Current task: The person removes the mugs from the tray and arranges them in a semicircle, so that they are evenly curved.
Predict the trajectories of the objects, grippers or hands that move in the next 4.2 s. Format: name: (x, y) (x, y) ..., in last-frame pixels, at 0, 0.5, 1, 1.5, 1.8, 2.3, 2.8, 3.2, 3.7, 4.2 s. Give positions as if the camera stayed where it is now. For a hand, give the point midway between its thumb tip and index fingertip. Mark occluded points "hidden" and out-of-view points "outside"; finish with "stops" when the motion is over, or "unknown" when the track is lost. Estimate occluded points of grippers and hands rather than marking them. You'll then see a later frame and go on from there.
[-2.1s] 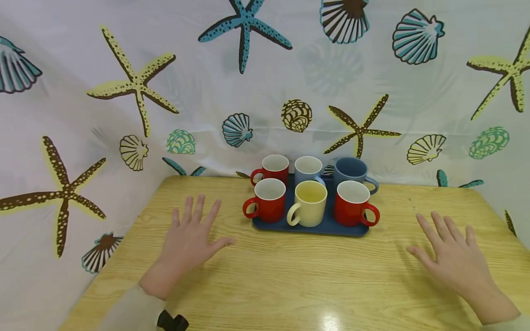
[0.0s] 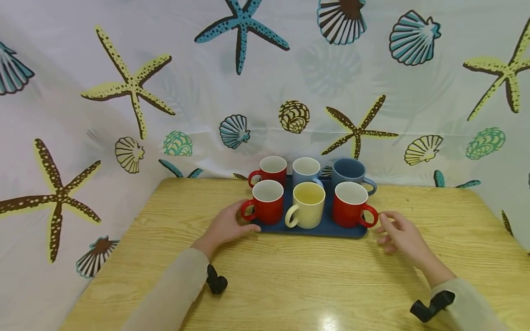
red mug with white interior: (349, 204) (349, 204) (350, 204) (349, 204) (350, 207) (363, 210) (373, 223) (381, 234) (393, 252) (399, 277)
right hand: (354, 209) (348, 208) (346, 210) (346, 208) (348, 210) (361, 215) (374, 229) (384, 241) (398, 259) (405, 280)

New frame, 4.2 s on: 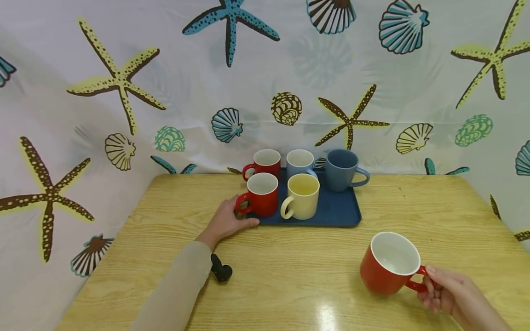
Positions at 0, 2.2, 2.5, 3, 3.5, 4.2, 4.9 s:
red mug with white interior: (391, 263) (388, 315) stops
right hand: (397, 266) (392, 301) (392, 277) (380, 251) (373, 223) (356, 195) (349, 180)

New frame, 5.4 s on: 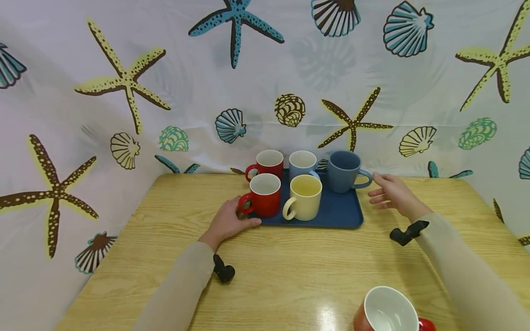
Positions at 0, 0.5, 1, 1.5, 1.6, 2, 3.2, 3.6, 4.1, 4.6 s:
large slate blue mug: (344, 171) (344, 171) (344, 172) (345, 173) (345, 174) (348, 180) (364, 202) (366, 212) (368, 229) (370, 246)
right hand: (349, 174) (340, 173) (340, 177) (340, 179) (340, 179) (345, 184) (364, 206) (369, 217) (373, 234) (376, 249)

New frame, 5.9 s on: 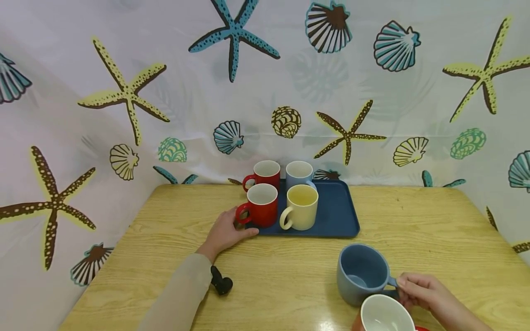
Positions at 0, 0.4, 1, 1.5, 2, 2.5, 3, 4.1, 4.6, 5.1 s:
right hand: (372, 277) (372, 278) (370, 262) (362, 246) (356, 230) (350, 212) (335, 198) (307, 182) (298, 183) (296, 183)

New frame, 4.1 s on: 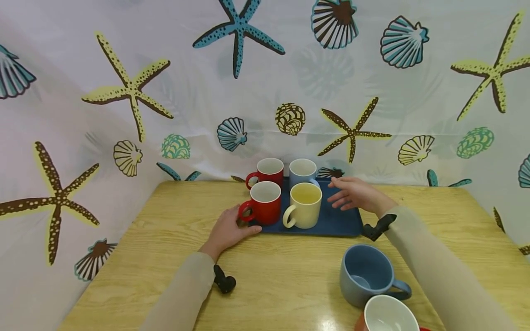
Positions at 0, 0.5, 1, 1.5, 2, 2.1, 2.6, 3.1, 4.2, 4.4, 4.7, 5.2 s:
light blue mug with white interior: (303, 172) (303, 172) (303, 172) (305, 174) (314, 179) (316, 181) (324, 187) (332, 195) (340, 208) (339, 213) (337, 219) (331, 232)
right hand: (311, 181) (301, 181) (299, 181) (302, 182) (310, 188) (311, 188) (321, 191) (329, 197) (342, 209) (343, 212) (341, 218) (338, 227)

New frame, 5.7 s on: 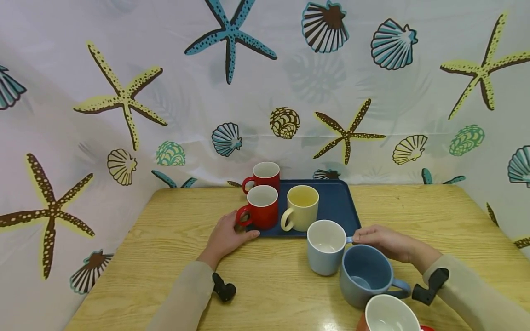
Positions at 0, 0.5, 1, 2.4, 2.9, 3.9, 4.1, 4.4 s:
left hand: (241, 217) (241, 217) (241, 217) (241, 217) (241, 216) (242, 216) (241, 212) (237, 205)
right hand: (333, 236) (329, 240) (330, 243) (356, 208) (347, 198) (328, 215) stops

